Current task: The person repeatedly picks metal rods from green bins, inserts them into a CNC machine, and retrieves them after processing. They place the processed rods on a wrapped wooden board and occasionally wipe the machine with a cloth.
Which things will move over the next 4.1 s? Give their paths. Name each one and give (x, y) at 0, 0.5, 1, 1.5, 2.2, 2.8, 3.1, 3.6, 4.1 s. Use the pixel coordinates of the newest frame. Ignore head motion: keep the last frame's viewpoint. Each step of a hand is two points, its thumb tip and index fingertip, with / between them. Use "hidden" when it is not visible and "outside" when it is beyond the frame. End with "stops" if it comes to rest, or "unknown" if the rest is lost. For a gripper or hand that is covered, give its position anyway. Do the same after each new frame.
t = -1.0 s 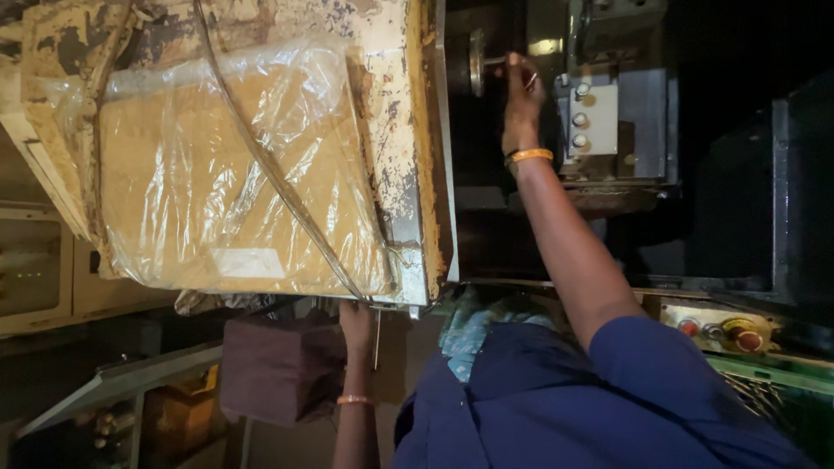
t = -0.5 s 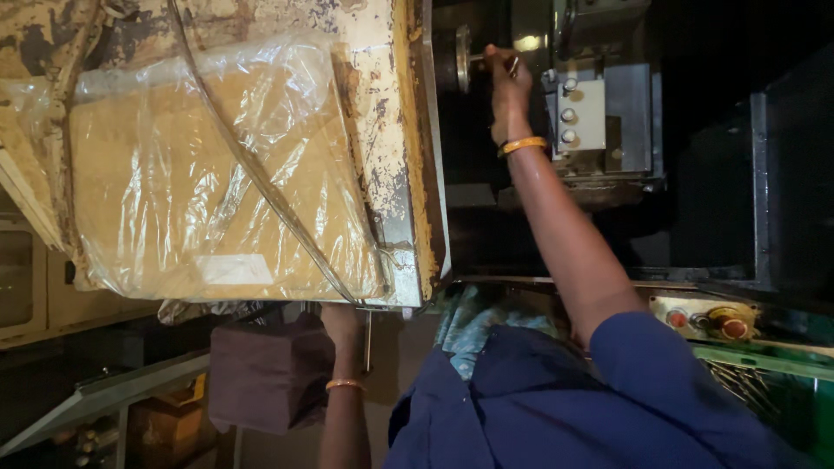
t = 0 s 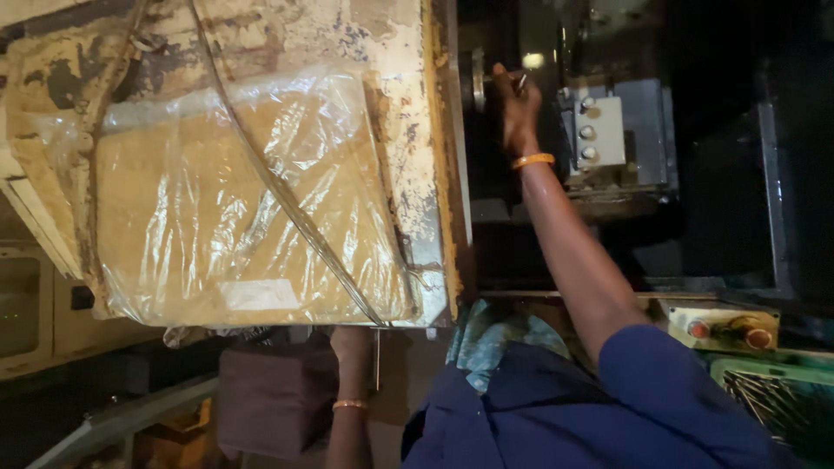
sliding CNC machine door with plastic-wrapped board: (248, 195) (248, 195) (248, 195) (248, 195) (255, 196) (313, 180) (383, 170) (557, 146) (630, 248)
machined metal rod: (523, 82) (518, 84) (519, 84) (519, 83) (548, 258) hidden hidden hidden (828, 311)
left hand: (368, 311)/(361, 312) (359, 291)/(354, 281) (367, 318)/(362, 311) (435, 342)/(428, 344) (437, 329)/(459, 346) (506, 338)/(518, 336) (598, 324)/(597, 328) (793, 326)/(749, 315) (595, 334)/(600, 282)
right hand: (497, 64)/(504, 81) (496, 66)/(502, 89) (498, 66)/(501, 82) (491, 64)/(493, 72) (535, 260)/(543, 247) (644, 357)/(717, 342) (658, 345)/(711, 330) (648, 359)/(648, 340) (791, 301)/(818, 276)

